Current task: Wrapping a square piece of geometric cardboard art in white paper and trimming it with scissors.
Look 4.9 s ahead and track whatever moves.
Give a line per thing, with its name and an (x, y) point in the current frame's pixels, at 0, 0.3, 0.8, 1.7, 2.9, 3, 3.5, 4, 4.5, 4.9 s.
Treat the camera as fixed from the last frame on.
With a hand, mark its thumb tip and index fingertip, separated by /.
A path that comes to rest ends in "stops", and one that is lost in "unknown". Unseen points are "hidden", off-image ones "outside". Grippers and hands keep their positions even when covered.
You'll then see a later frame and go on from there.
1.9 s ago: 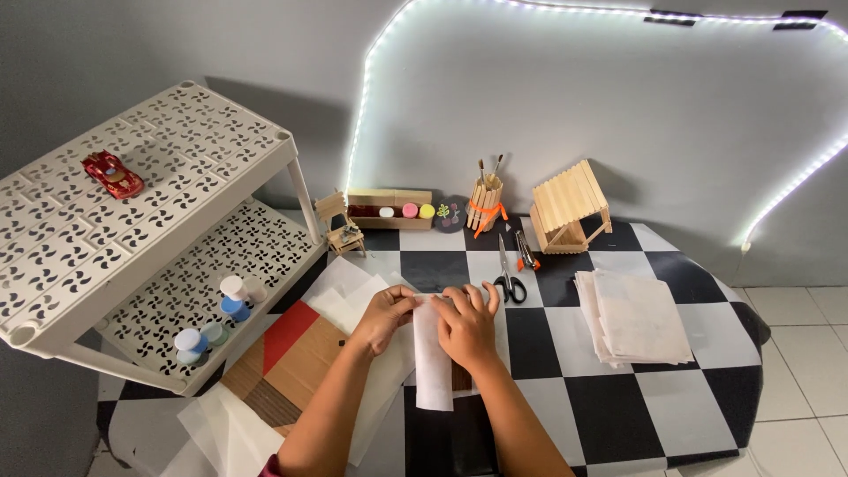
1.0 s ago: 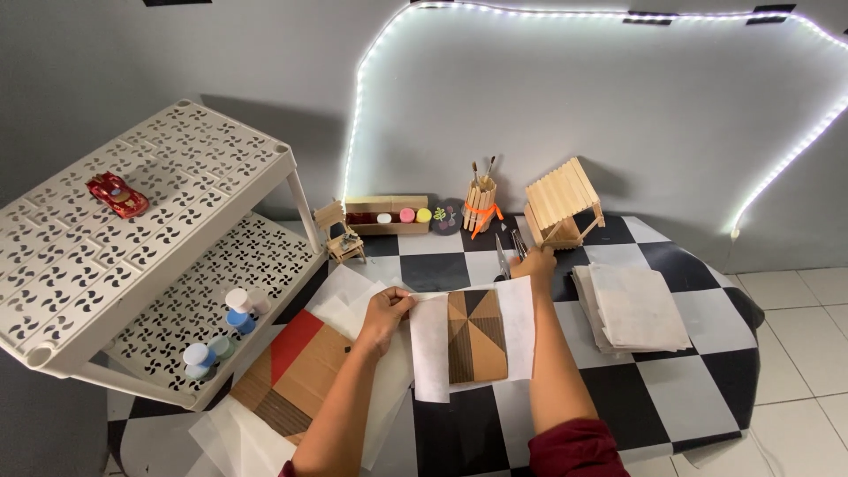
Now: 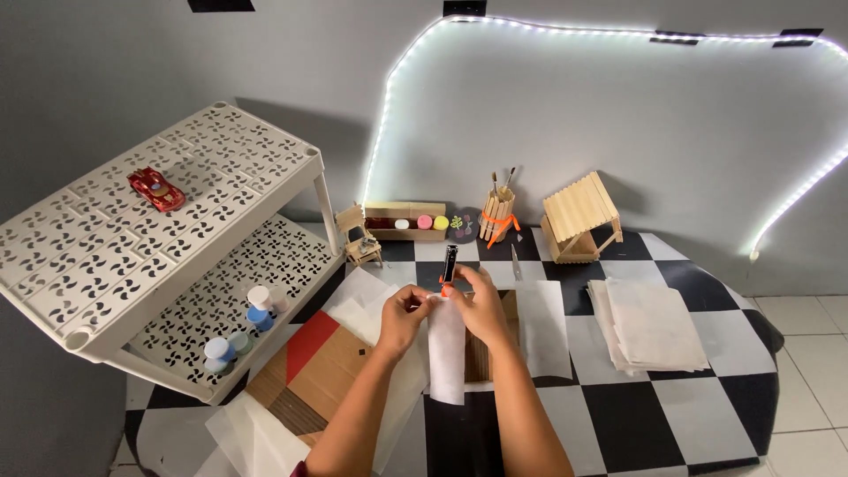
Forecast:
white wrapping paper sheet: (450, 344) (453, 348) (451, 350) (452, 354) (434, 340) (430, 340) (421, 338) (406, 334) (400, 327) (483, 317)
brown geometric cardboard square: (480, 350) (482, 352) (480, 355) (481, 359) (472, 327) (467, 325) (459, 325) (442, 326) (440, 321) (435, 321)
orange and metal stapler: (449, 269) (450, 271) (446, 274) (445, 276) (485, 257) (497, 276) (502, 305) (509, 288) (521, 285) (521, 285)
left hand: (437, 302)/(432, 301) (442, 305)/(438, 303) (441, 304)/(435, 300) (445, 307)/(439, 298) (425, 302)/(430, 290) (419, 301)/(425, 287) (406, 306)/(416, 289) (395, 299)/(403, 292) (386, 286)/(392, 279) (391, 291)/(394, 278)
right hand: (443, 291)/(450, 274) (443, 292)/(446, 282) (443, 295)/(447, 284) (447, 295)/(449, 290) (489, 275)/(492, 252) (514, 278)/(518, 260) (507, 297)/(506, 285) (502, 297)/(514, 290) (491, 286)/(500, 275) (491, 293)/(492, 285)

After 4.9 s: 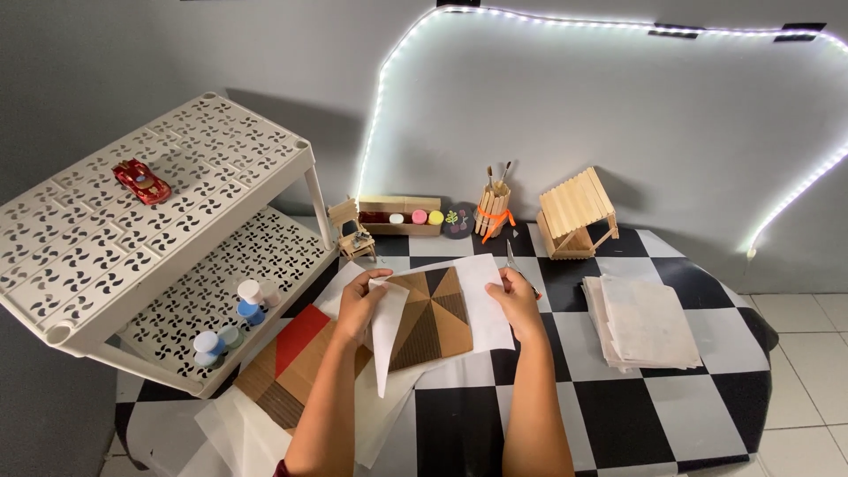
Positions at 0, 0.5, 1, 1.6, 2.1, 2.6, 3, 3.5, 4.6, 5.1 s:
white wrapping paper sheet: (480, 313) (400, 326) (393, 321) (409, 329) (394, 327) (412, 341) (417, 341) stops
brown geometric cardboard square: (431, 317) (434, 320) (426, 322) (442, 323) (420, 343) (440, 358) (445, 363) (449, 365) (452, 359) (452, 359)
left hand: (386, 286)/(390, 273) (386, 283)/(388, 280) (392, 283)/(395, 273) (404, 290)/(404, 276) (397, 293)/(422, 272) (411, 294)/(421, 277) (421, 293)/(423, 288) (410, 295)/(416, 289) stops
right hand: (488, 289)/(489, 281) (448, 303)/(448, 281) (458, 279)/(456, 280) (476, 274)/(474, 265) (414, 307)/(410, 292) (421, 299)/(411, 285) (427, 292)/(421, 283) (432, 291)/(424, 285) (431, 292)/(423, 291) (417, 300)/(413, 304)

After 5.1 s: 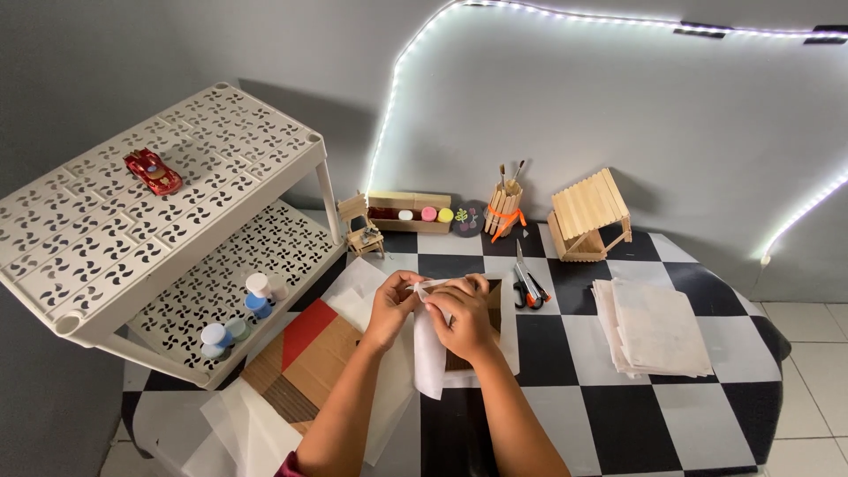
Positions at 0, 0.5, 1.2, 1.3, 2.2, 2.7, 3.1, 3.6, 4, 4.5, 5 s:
white wrapping paper sheet: (429, 342) (436, 339) (437, 343) (436, 343) (437, 349) (438, 351) (438, 352) (437, 337) (462, 266) (442, 243) (405, 213)
brown geometric cardboard square: (460, 358) (466, 355) (466, 358) (466, 358) (468, 365) (469, 366) (469, 367) (512, 319) hidden hidden hidden
left hand: (422, 293)/(422, 281) (429, 300)/(430, 283) (431, 302)/(435, 293) (432, 301)/(434, 297) (435, 305)/(434, 299) (439, 308)/(436, 300) (442, 310)/(438, 301) (430, 294)/(429, 286) (416, 286)/(418, 274) (399, 287)/(409, 282) (405, 280)/(400, 264)
right hand: (427, 298)/(422, 302) (444, 289)/(440, 289) (445, 287)/(444, 291) (440, 290)/(440, 293) (443, 290)/(442, 299) (446, 291)/(446, 300) (449, 292)/(446, 299) (447, 289)/(440, 282) (465, 290)/(447, 297) (429, 301)/(425, 296) (516, 278)/(534, 266)

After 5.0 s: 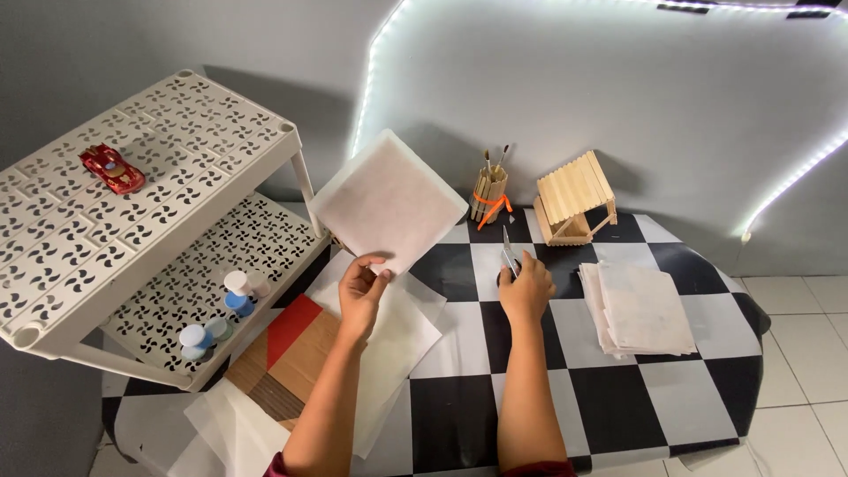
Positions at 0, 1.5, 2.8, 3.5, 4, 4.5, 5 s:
white wrapping paper sheet: (388, 205) (446, 279) (444, 249) (441, 250) (445, 251) (427, 264) (430, 262)
brown geometric cardboard square: hidden (487, 258) (468, 250) (468, 251) (472, 251) stops
orange and metal stapler: (511, 262) (445, 289) (425, 294) (425, 295) (424, 297) (411, 295) (411, 299)
left hand: (390, 275)/(385, 258) (425, 295)/(435, 280) (417, 283)/(416, 279) (416, 285)/(419, 280) (413, 285)/(420, 281) (411, 286)/(416, 284) (410, 287)/(414, 285)
right hand: (504, 268)/(523, 255) (458, 281)/(444, 266) (428, 297)/(429, 286) (427, 295)/(429, 288) (426, 298)/(427, 285) (424, 293)/(419, 286) (428, 291)/(418, 292)

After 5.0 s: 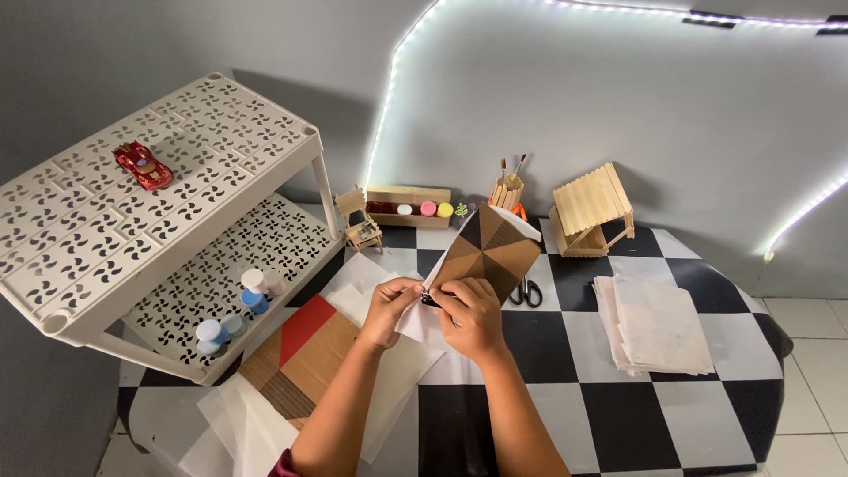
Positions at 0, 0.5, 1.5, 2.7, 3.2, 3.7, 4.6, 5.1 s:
white wrapping paper sheet: (443, 265) (456, 256) (456, 257) (486, 235) (432, 333) (453, 253) (448, 225) (403, 219)
brown geometric cardboard square: (488, 253) (480, 261) (482, 263) (468, 260) (462, 285) (453, 253) (450, 225) hidden
orange and metal stapler: (429, 299) (452, 295) (449, 294) (446, 307) (489, 289) (475, 306) (468, 299) (460, 285)
left hand: (421, 290)/(425, 288) (425, 287)/(429, 281) (425, 287)/(429, 281) (426, 288)/(431, 283) (419, 286)/(424, 281) (438, 313)/(448, 316) (441, 293)/(433, 279) (418, 279)/(411, 274)
right hand: (440, 294)/(430, 294) (445, 299)/(446, 286) (443, 298)/(447, 287) (445, 289)/(439, 283) (495, 273)/(491, 264) (473, 290)/(477, 267) (461, 278)/(488, 253) (463, 287)/(458, 282)

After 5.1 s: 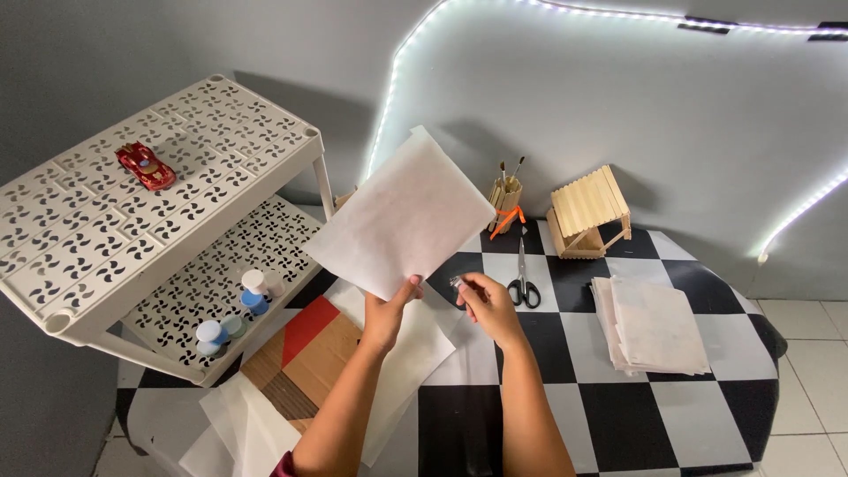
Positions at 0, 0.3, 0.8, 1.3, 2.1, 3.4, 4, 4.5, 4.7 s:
white wrapping paper sheet: (401, 219) (404, 219) (412, 223) (416, 223) (417, 220) (410, 224) (421, 234) (396, 211) (399, 206)
orange and metal stapler: (458, 285) (432, 288) (442, 287) (443, 290) (442, 294) (459, 296) (449, 299) (472, 287) (465, 278)
left hand: (416, 278)/(409, 274) (419, 277)/(415, 280) (425, 281)/(420, 286) (425, 283)/(421, 284) (421, 280)/(414, 275) (424, 281)/(417, 282) (426, 291)/(421, 296) (389, 271)/(377, 268) (380, 274)/(371, 266)
right hand: (461, 286)/(456, 282) (435, 295)/(436, 284) (438, 293)/(437, 283) (438, 293)/(435, 284) (431, 299)/(432, 289) (435, 298)/(441, 287) (433, 296)/(429, 297) (460, 299)/(460, 294) (449, 282)/(451, 280)

